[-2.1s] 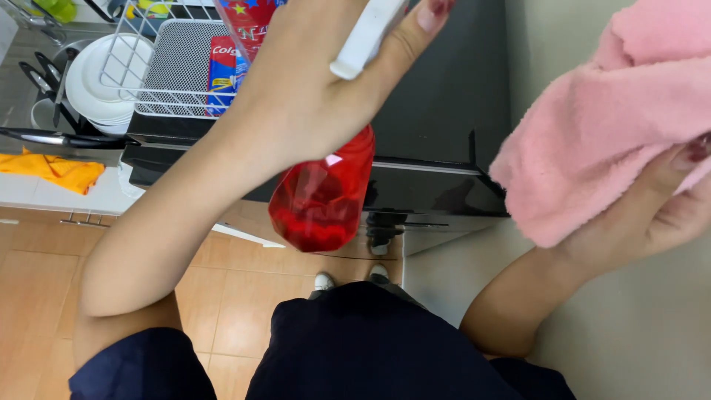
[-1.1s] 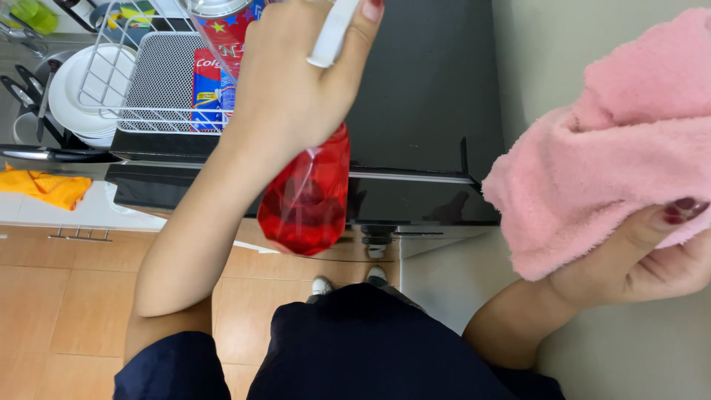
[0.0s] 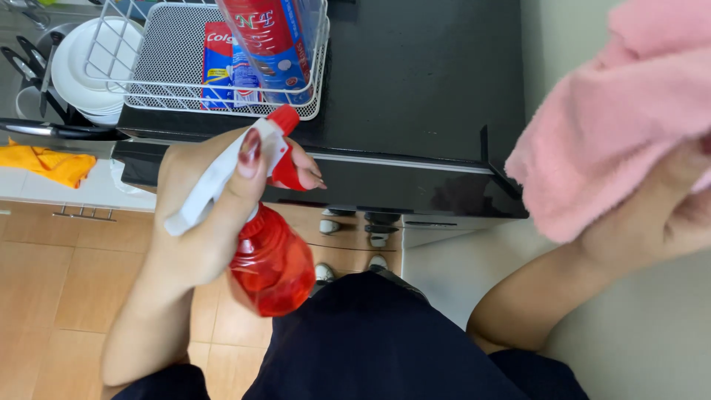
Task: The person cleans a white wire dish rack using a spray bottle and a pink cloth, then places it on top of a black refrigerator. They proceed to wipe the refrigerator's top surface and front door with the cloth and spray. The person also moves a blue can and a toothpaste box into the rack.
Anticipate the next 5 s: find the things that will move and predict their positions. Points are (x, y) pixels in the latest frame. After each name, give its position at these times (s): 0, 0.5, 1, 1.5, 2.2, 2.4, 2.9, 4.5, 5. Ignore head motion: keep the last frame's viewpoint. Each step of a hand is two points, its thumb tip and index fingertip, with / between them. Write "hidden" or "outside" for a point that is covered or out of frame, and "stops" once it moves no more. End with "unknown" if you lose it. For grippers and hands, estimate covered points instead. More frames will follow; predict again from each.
red spray bottle: (262, 233) (281, 224) (243, 206) (195, 204) (231, 215) (237, 210) (211, 224) (202, 201) (191, 186)
pink cloth: (611, 117) (419, 91) (411, 76) (457, 27) outside outside (396, 10) (395, 53) (384, 60)
left hand: (274, 154)/(303, 182) (238, 175)/(313, 161) (186, 154)/(280, 162) (99, 164)/(231, 174) (100, 176)/(222, 168) (107, 161)/(228, 157) (74, 161)/(191, 162) (100, 146)/(201, 161) (103, 149)/(205, 158)
right hand: (705, 157)/(685, 120) (395, 130)/(402, 65) (389, 91)/(386, 46) outside/(442, 8) outside outside (368, 19)/outside (356, 32)/outside unknown

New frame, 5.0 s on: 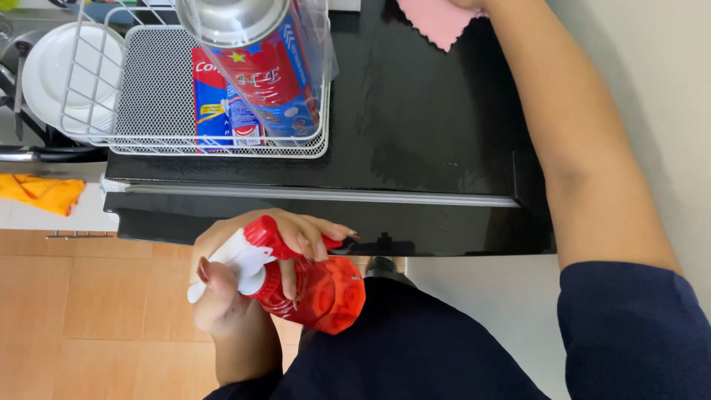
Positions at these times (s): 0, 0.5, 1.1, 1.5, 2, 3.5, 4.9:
red spray bottle: (302, 287) (298, 266) (300, 265) (303, 273) (301, 267) (295, 267) (277, 272)
pink cloth: (445, 80) (432, 89) (421, 139) (446, 127) (445, 133) (416, 142) (400, 89)
left hand: (214, 269)/(301, 242) (195, 233)/(287, 217) (206, 230)/(296, 218) (216, 239)/(300, 223) (206, 237)/(296, 219) (181, 251)/(280, 226) (184, 264)/(270, 222)

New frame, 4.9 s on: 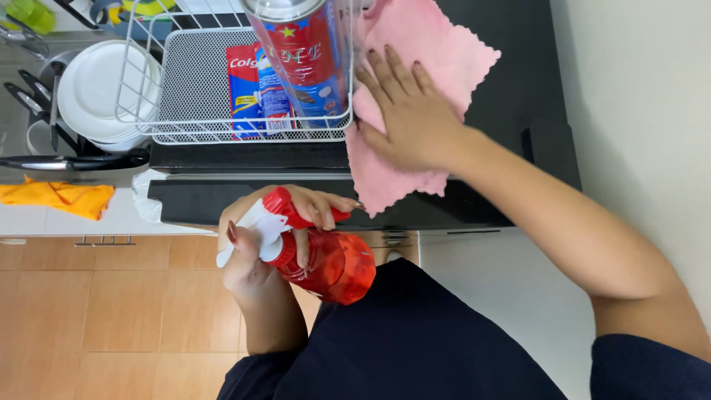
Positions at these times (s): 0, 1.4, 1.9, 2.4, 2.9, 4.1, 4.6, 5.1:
red spray bottle: (314, 257) (325, 225) (315, 219) (298, 242) (281, 259) (286, 289) (297, 300) (273, 310)
pink cloth: (413, 94) outside (464, 14) (506, 61) (515, 131) (491, 131) (370, 139) (412, 138)
left hand: (235, 246)/(304, 214) (149, 215)/(290, 191) (156, 216)/(263, 169) (170, 225)/(275, 199) (154, 223)/(254, 209) (197, 280)/(263, 250) (239, 283)/(276, 249) (218, 298)/(254, 262)
right hand: (368, 123)/(365, 60) outside unknown

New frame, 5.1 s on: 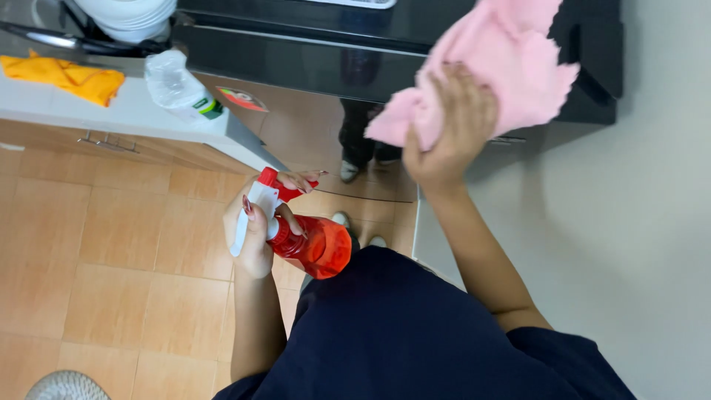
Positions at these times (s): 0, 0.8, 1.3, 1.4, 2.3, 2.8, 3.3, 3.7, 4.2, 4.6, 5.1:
red spray bottle: (302, 237) (236, 263) (276, 243) (273, 246) (245, 258) (324, 233) (324, 254) (307, 263) (306, 263) (315, 270) (300, 287)
pink cloth: (487, 72) (272, 76) (501, 80) (476, 77) (328, 79) (617, 77) (501, 135) (457, 90) (466, 94) (455, 100) (287, 111)
left hand: (250, 211)/(285, 184) (174, 251)/(219, 216) (226, 221)/(269, 196) (225, 226)/(267, 199) (186, 243)/(228, 213) (282, 208)/(315, 186) (273, 240)/(302, 212) (256, 246)/(282, 220) (271, 230)/(292, 222) (301, 228)/(317, 227) (272, 266)/(294, 251)
right hand: (415, 115)/(438, 73) (241, 117)/(219, 63) (430, 109)/(451, 68) (407, 109)/(429, 63) (289, 125)/(275, 68) (542, 103)/(607, 61) (439, 127)/(486, 112) (394, 100)/(401, 70) (407, 104)/(410, 80) (381, 129)/(371, 120) (274, 117)/(274, 111)

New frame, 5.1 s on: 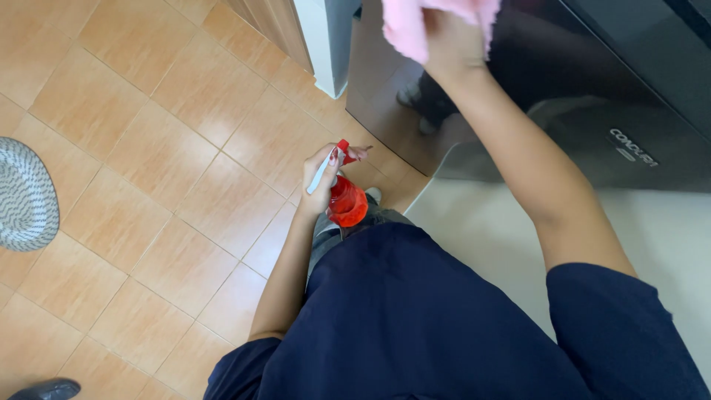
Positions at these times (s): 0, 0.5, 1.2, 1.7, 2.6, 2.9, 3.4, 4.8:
red spray bottle: (342, 192) (320, 186) (323, 177) (323, 169) (348, 175) (348, 179) (343, 182) (327, 192)
pink cloth: (428, 20) (402, 91) (408, 62) (430, 125) (404, 124) (393, 136) (540, 90) (441, 108)
left hand: (334, 155)/(355, 156) (305, 147)/(328, 148) (304, 138)/(325, 140) (318, 121)/(329, 110) (387, 146)/(385, 130) (392, 156)/(387, 139) (362, 147)/(365, 132) (326, 159)/(333, 159)
right hand: (412, 16)/(414, 10) (422, 109)/(411, 88) (424, 83)/(421, 72) (431, 119)/(427, 104) (463, 111)/(452, 107) (422, 127)/(410, 115) (488, 114)/(504, 90) (450, 114)/(432, 97)

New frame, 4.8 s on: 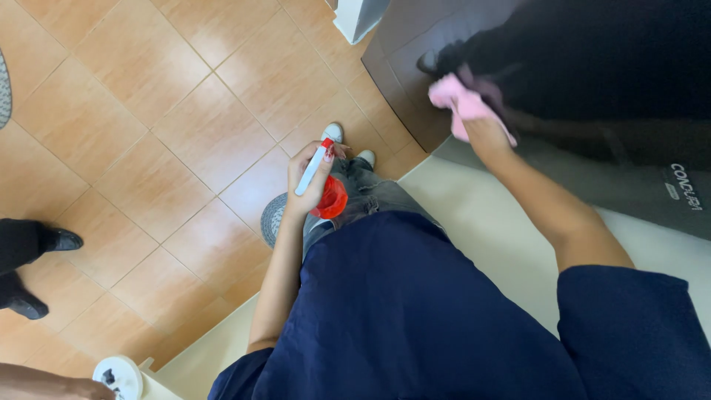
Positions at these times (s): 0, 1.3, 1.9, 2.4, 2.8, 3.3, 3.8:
red spray bottle: (327, 189) (337, 183) (343, 185) (366, 176) (383, 179) (405, 181) (398, 181)
pink cloth: (464, 106) (476, 74) (477, 130) (571, 88) (490, 153) (642, 194) (565, 198)
left hand: (332, 154)/(339, 153) (345, 151)/(352, 152) (359, 148)/(366, 151) (386, 140)/(392, 145) (409, 144)/(412, 150) (433, 148)/(433, 155) (423, 148)/(423, 156)
right hand: (472, 114)/(458, 91) (479, 101)/(471, 61) (475, 137)/(467, 105) (520, 108)/(554, 69) (485, 171)/(485, 159) (557, 140)/(638, 169) (563, 181)/(585, 209)

